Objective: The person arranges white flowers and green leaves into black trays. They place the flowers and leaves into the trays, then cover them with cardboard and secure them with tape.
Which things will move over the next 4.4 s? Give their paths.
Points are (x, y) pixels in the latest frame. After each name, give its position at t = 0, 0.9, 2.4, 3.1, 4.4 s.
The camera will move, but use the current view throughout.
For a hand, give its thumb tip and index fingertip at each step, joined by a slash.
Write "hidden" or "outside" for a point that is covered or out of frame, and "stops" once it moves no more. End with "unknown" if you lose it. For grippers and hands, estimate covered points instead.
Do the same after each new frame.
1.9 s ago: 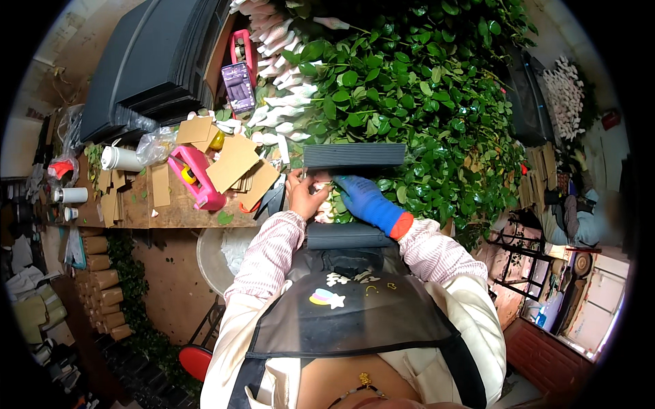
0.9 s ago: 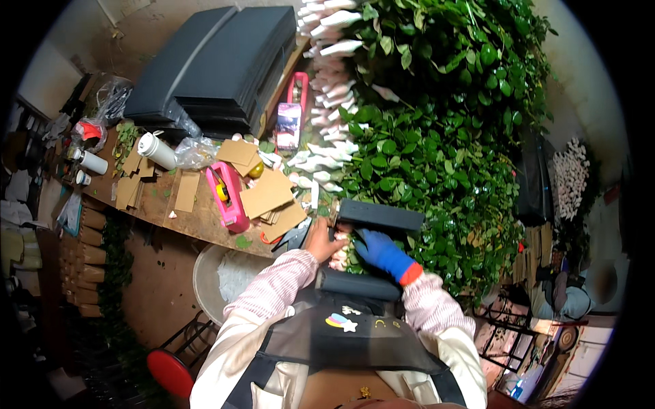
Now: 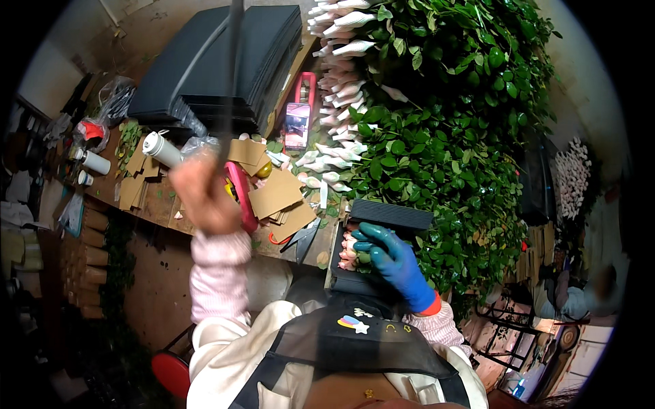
black corrugated sheet: (233, 72) (388, 188) (383, 200) (383, 200) (379, 215)
brown cardboard piece: (275, 193) (275, 193) (275, 193) (277, 190) (356, 247)
left hand: (223, 168)/(219, 158) (338, 252)/(323, 258) (362, 267)/(368, 240) (374, 269)/(382, 243) (331, 257)/(326, 260)
right hand: (372, 253)/(367, 227) (383, 265)/(384, 254) (352, 227)/(356, 201) (281, 212)/(273, 202) (363, 246)/(371, 255)

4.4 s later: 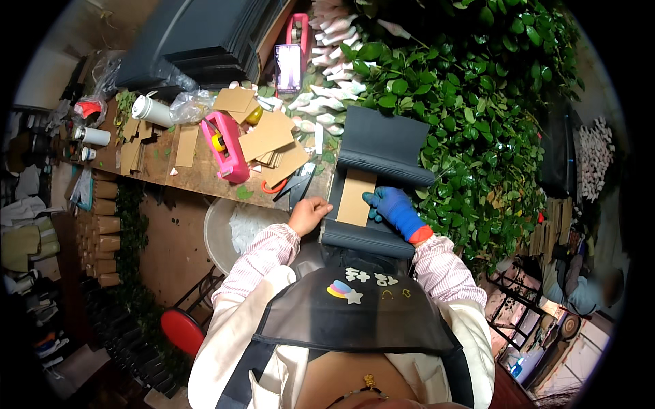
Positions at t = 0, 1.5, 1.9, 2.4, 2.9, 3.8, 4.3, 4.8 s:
leafy rose stem: hidden hidden hidden hidden (438, 115) (449, 101) (406, 207) (404, 226)
left hand: (330, 207)/(325, 210) (357, 216)/(372, 186) (356, 216)/(369, 187) (352, 210)/(366, 190) (347, 208)/(354, 199) (339, 212)/(347, 200) (342, 224)/(351, 190) (338, 223)/(343, 210)
right hand: (364, 196)/(373, 206) (436, 158)/(421, 130) (420, 157)/(425, 136) (452, 126)/(453, 119) (471, 144)/(472, 127) (477, 124)/(476, 112) (465, 231)/(463, 220) (450, 214)/(450, 208)

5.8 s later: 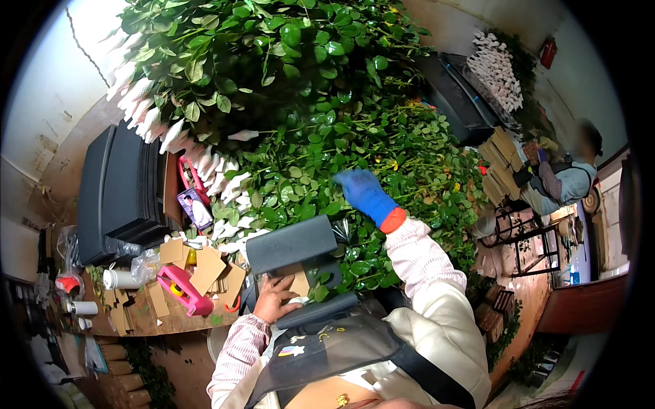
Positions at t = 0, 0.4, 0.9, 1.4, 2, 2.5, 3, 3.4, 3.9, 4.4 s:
leafy rose stem: (302, 176) (303, 168) (335, 263) (347, 272) (345, 275) (345, 275) hidden hidden hidden hidden
leafy rose stem: hidden hidden hidden hidden (277, 145) (342, 196) (318, 242) (330, 247) (342, 274) (342, 274)
left hand: (298, 307)/(297, 296) (302, 307)/(299, 296) (300, 304)/(289, 273) (302, 307)/(299, 287) (304, 308)/(300, 291) (300, 293)/(299, 288) (298, 293)/(294, 289) (295, 295)/(289, 283) stops
right hand: (343, 190)/(336, 182) (355, 169)/(340, 159) (404, 245)/(394, 236) (405, 257)/(401, 251) (317, 146)/(315, 137) (380, 195)/(375, 184) (373, 206)/(357, 203) (381, 239)/(370, 230) (364, 245)/(364, 238) (339, 192)/(343, 188)

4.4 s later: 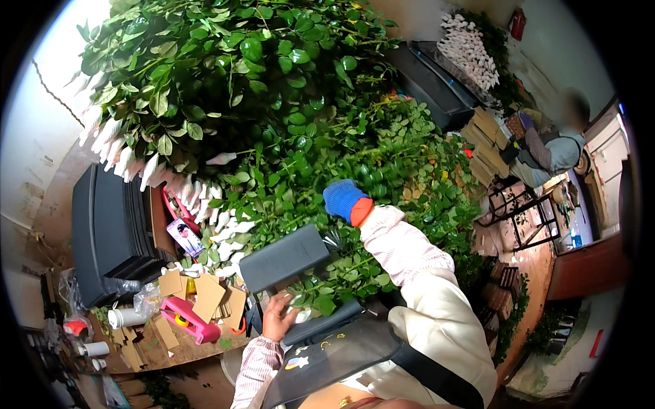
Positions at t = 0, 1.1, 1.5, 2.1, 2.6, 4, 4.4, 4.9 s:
leafy rose stem: hidden hidden hidden (278, 183) (294, 193) (334, 281) stops
left hand: (298, 311)/(291, 297) (299, 312)/(293, 299) (301, 314)/(295, 300) (301, 313)/(293, 301) (298, 312)/(290, 298) (294, 297)/(284, 286) (295, 296)/(284, 284) (298, 294)/(288, 284)
right hand: (324, 200)/(328, 196) (305, 166)/(299, 156) (342, 230)/(335, 221) (301, 172)/(296, 159) (332, 181)/(318, 176) (345, 207)/(337, 201) (346, 179)/(329, 170) (289, 144)/(282, 131)

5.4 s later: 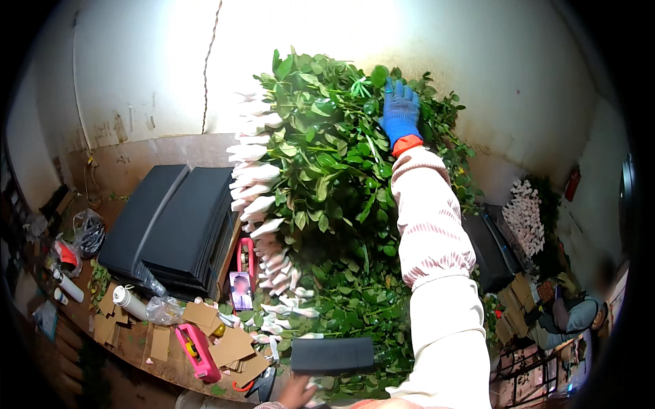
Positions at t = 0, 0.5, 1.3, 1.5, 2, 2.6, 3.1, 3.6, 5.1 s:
bunch of leafy roses: (348, 97) (347, 109) (366, 304) (365, 301) (354, 302) hidden hidden hidden hidden
leafy rose stem: hidden hidden hidden hidden (369, 313) (380, 300) (357, 382) (342, 381) (339, 376)
left hand: (316, 388)/(312, 372) (318, 389)/(313, 377) (307, 386)/(303, 374) (306, 384)/(302, 371) (305, 385)/(301, 374) (310, 385)/(304, 373) (315, 385)/(308, 378) (316, 381)/(309, 369) (294, 369)/(298, 376)
right hand: (381, 116)/(388, 84) (411, 129)/(411, 109) (411, 300)/(409, 294) (404, 300)/(401, 292) (375, 311)/(373, 306) (392, 291)/(388, 282) (404, 364)/(401, 356) (332, 374)/(338, 367) (333, 375)/(340, 368)

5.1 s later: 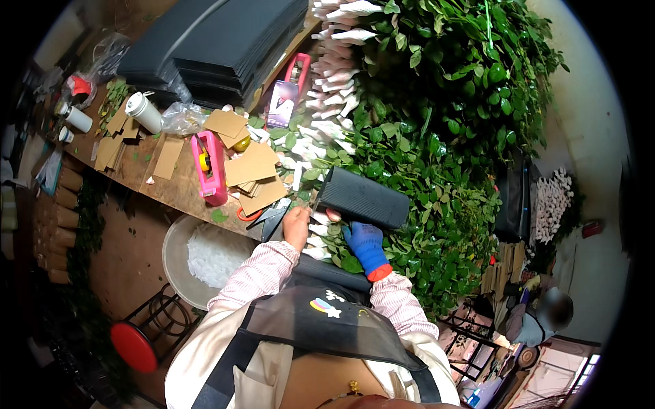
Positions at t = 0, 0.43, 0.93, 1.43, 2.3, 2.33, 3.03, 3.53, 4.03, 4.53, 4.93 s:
left hand: (308, 208)/(309, 218) (313, 228)/(302, 229) (309, 222)/(307, 228) (311, 241)/(301, 238) (309, 249)/(302, 250) (309, 249)/(302, 250) (313, 253)/(305, 220) (314, 253)/(313, 222) (318, 245)/(316, 224) (319, 240)/(314, 226) (321, 235)/(310, 214)
right hand: (343, 230)/(351, 224) (336, 238)/(352, 229) (340, 234)/(351, 225) (332, 248)/(339, 241) (328, 258)/(331, 253) (328, 257)/(331, 253) (324, 256)/(326, 252) (324, 249)/(325, 240) (328, 242)/(330, 236) (329, 227)/(336, 222) (329, 232)/(336, 225)

